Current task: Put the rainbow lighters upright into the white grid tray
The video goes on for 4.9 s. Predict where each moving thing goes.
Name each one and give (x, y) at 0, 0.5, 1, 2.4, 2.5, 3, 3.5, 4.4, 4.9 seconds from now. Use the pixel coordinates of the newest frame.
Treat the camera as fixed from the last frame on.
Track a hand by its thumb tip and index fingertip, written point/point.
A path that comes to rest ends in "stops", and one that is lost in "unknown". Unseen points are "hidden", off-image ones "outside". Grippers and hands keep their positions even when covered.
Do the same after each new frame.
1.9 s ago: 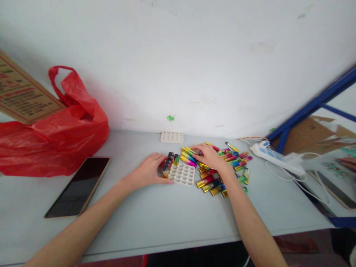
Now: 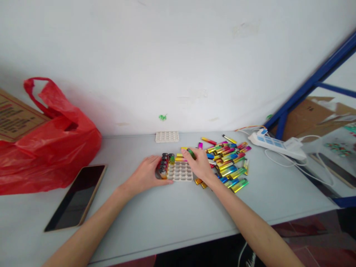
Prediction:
green and gold lighter: (191, 154) (192, 154) (187, 154) (172, 160) stops
silver and gold lighter: (184, 149) (184, 149) hidden (187, 149) (187, 149) (195, 143) (188, 150) (187, 156) (180, 161)
right hand: (181, 149)/(192, 161) (181, 150)/(190, 161) (178, 152)/(179, 158) (191, 150)/(191, 150) (191, 150)/(191, 150) (193, 138)/(193, 138) (181, 147)/(187, 157) (178, 154)/(186, 163) (176, 157)/(181, 161)

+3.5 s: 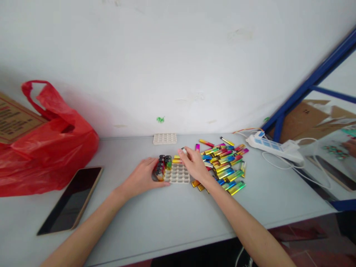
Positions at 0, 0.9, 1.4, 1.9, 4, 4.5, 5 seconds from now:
silver and gold lighter: (185, 152) (184, 158) (177, 164) (172, 169) (166, 166) stops
red and gold lighter: (206, 143) (206, 143) (206, 143) (206, 143) (192, 149) (190, 158) (188, 158)
right hand: (177, 149)/(184, 160) (175, 157)/(183, 165) (173, 159)/(178, 163) (167, 171)/(171, 169) (186, 144)/(186, 149) (180, 154)/(189, 165) (178, 155)/(187, 166)

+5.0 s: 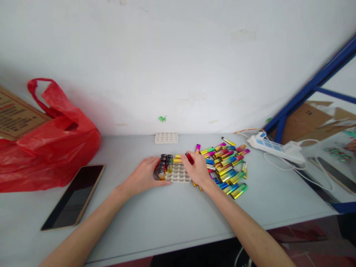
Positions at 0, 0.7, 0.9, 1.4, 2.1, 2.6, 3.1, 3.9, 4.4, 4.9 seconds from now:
red and gold lighter: (190, 158) (178, 165) (174, 167) (168, 171) stops
blue and gold lighter: hidden hidden hidden hidden hidden hidden (206, 157) (195, 149) (193, 152) (193, 155)
right hand: (179, 154)/(189, 165) (174, 163)/(181, 168) (171, 166)/(182, 172) (167, 172)/(174, 173) (188, 152)/(188, 156) (202, 159)/(202, 159) (202, 159)/(203, 159) (193, 147)/(192, 150) (189, 148)/(191, 153) unknown

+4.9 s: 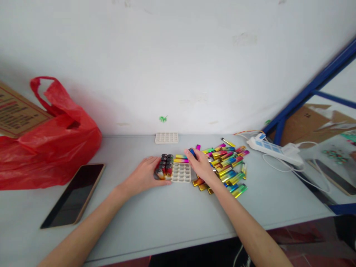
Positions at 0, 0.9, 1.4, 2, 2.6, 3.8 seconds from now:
blue and gold lighter: (193, 155) (192, 159) (180, 168) (170, 173) stops
blue and gold lighter: (181, 156) (181, 156) (181, 156) (181, 156) (184, 157) (196, 154)

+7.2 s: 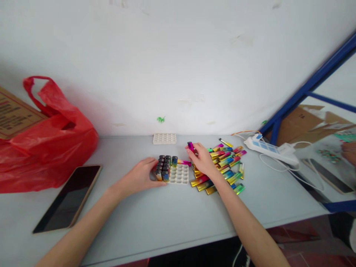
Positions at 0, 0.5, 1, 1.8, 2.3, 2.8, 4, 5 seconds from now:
magenta and gold lighter: (192, 149) (193, 157) (190, 159) (180, 163) (176, 165) (171, 164) stops
right hand: (188, 149)/(185, 150) (184, 151)/(193, 165) (181, 154)/(190, 166) (178, 161)/(184, 168) (172, 166)/(182, 170) (211, 147)/(208, 146) (193, 151)/(193, 153) (179, 154)/(190, 167)

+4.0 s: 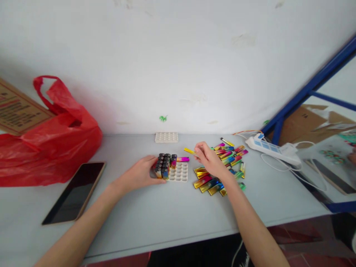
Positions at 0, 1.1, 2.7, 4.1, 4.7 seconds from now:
silver and gold lighter: (190, 152) (190, 156) (175, 167) stops
blue and gold lighter: hidden hidden hidden (228, 160) (201, 141)
right hand: (195, 150)/(194, 152) (180, 152)/(191, 165) (174, 167)/(172, 166) (228, 162)/(227, 159) (197, 138)/(198, 136)

